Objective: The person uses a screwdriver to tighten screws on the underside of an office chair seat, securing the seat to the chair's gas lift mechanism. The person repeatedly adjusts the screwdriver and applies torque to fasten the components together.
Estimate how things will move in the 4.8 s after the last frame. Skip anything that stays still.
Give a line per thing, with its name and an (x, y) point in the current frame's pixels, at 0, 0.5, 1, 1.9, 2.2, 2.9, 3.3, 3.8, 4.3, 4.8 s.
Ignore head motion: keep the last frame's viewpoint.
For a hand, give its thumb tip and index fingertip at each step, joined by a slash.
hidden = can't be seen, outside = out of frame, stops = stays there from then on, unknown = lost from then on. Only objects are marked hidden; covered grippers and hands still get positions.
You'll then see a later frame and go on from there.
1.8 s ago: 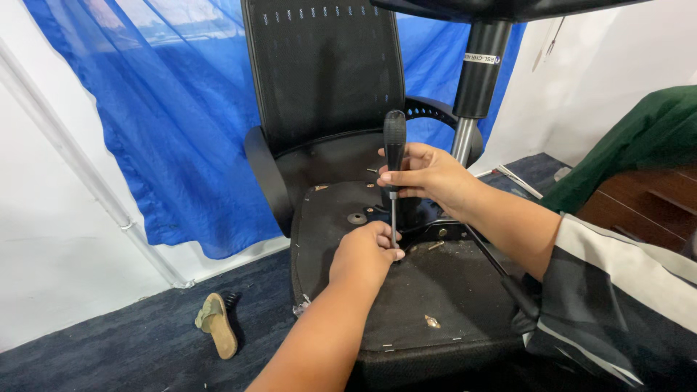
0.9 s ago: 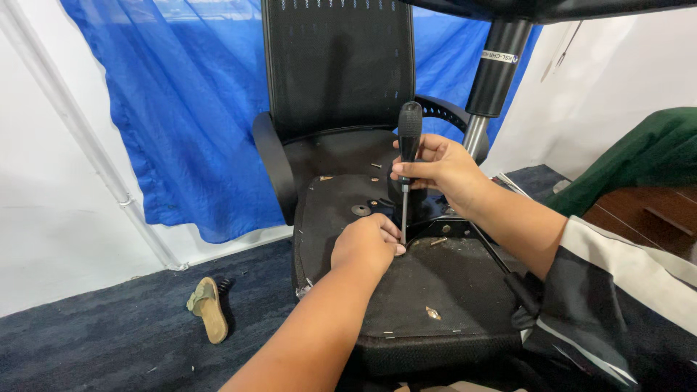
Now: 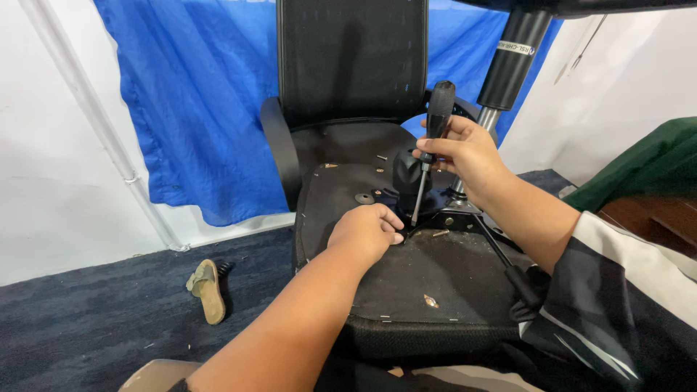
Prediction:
black-handled screwdriver: (429, 147) (428, 147) (419, 150) (418, 151) (417, 152) (416, 152) (419, 154) (417, 152) (415, 152) (408, 151)
left hand: (397, 238)/(398, 228) (392, 213)/(392, 220) (401, 234)/(400, 229) (402, 235)/(396, 229) (403, 236)/(399, 232) (406, 218)/(402, 214) (404, 202)/(408, 196) (401, 204)/(405, 207) (407, 195)/(393, 160) (411, 191)/(396, 153)
right hand: (422, 143)/(424, 128) (420, 143)/(420, 128) (410, 150)/(412, 134) (411, 150)/(415, 135) (408, 153)/(414, 138) (419, 147)/(416, 116) (404, 140)/(407, 116) (424, 134)/(418, 109) (408, 145)/(422, 107) (408, 140)/(412, 117)

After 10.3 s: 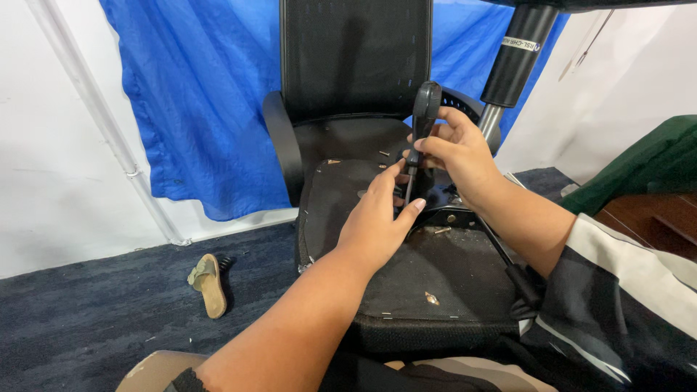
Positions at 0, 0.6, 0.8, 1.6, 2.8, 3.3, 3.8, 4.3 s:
right hand: (420, 141)/(420, 114) (419, 141)/(418, 115) (417, 141)/(417, 114) (415, 139)/(416, 114) (406, 147)/(419, 109) (416, 144)/(416, 114) (416, 149)/(415, 112) (409, 148)/(416, 115)

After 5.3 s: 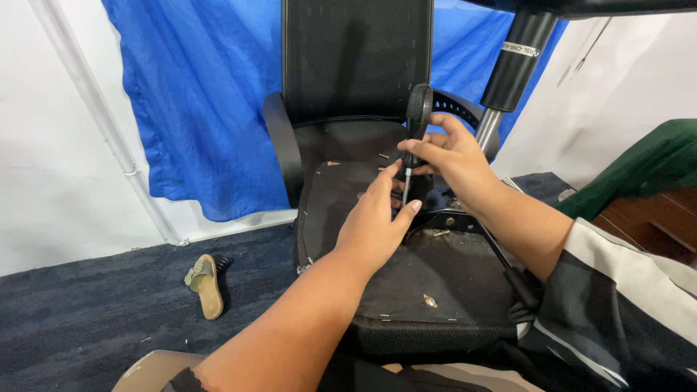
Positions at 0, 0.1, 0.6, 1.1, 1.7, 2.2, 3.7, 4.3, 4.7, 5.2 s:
black-handled screwdriver: (412, 151) (410, 151) (412, 151) (412, 151) (411, 151) (414, 151) (397, 155) (396, 166) (400, 158) (404, 154)
left hand: (420, 206)/(398, 162) (419, 206)/(397, 162) (420, 206)/(397, 163) (419, 208)/(397, 164) (418, 207)/(399, 162) (412, 200)/(396, 153) (386, 168)/(390, 163) (404, 182)/(394, 171) (417, 205)/(398, 186) (408, 233)/(404, 226)
right hand: (412, 143)/(415, 121) (407, 149)/(416, 121) (413, 143)/(413, 125) (414, 148)/(413, 119) (415, 150)/(411, 126) (417, 149)/(414, 119) (403, 154)/(400, 144) (396, 168)/(398, 162) (402, 155)/(399, 153) (408, 148)/(404, 146)

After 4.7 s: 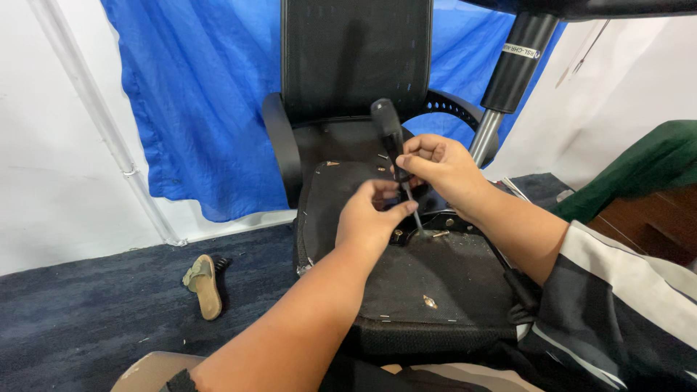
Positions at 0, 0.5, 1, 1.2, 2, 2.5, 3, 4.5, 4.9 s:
left hand: (416, 207)/(397, 189) (407, 236)/(403, 228) (413, 241)/(399, 232) (409, 239)/(413, 229) (409, 246)/(401, 238) (407, 245)/(409, 239) (411, 249)/(397, 241) (415, 242)/(396, 232) (414, 243)/(398, 230)

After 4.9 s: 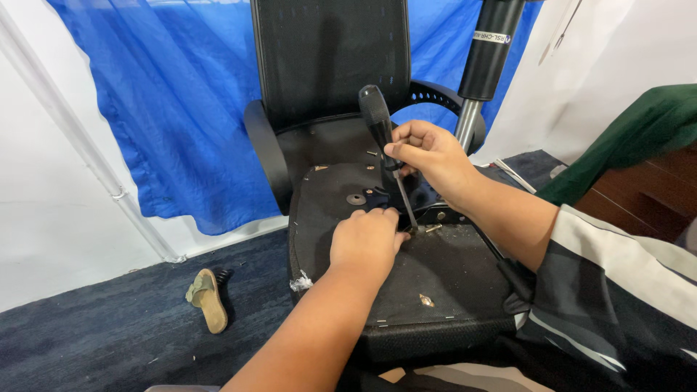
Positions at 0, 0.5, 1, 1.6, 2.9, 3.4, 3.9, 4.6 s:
right hand: (390, 148)/(389, 145) (390, 147)/(390, 145) (391, 148)/(392, 146) (388, 154)/(389, 150) (387, 155)/(388, 151) (387, 156)/(388, 153) (386, 156)/(389, 152) (385, 156)/(387, 159)

